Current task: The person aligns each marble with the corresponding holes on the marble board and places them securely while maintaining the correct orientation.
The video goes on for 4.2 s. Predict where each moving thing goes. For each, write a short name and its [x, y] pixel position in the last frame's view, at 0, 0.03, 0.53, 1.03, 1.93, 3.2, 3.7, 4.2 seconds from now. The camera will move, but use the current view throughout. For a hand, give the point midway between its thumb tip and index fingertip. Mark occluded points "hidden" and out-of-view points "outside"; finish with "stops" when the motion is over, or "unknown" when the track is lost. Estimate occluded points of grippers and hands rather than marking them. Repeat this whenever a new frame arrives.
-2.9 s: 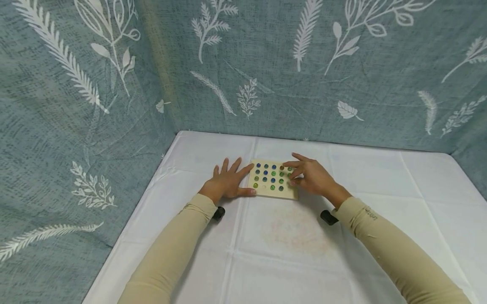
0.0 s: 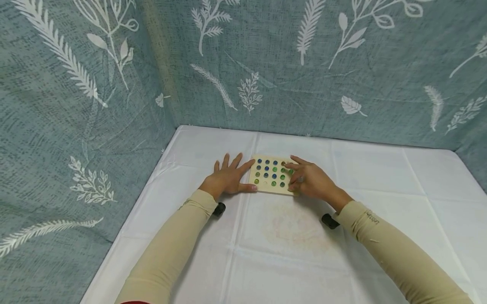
small glass marble: [291, 178] [291, 178] [291, 178] [292, 178] [306, 177] [304, 178] stops
right hand: [278, 188] [278, 188] [278, 186] [278, 187] [297, 177] [292, 177] stops

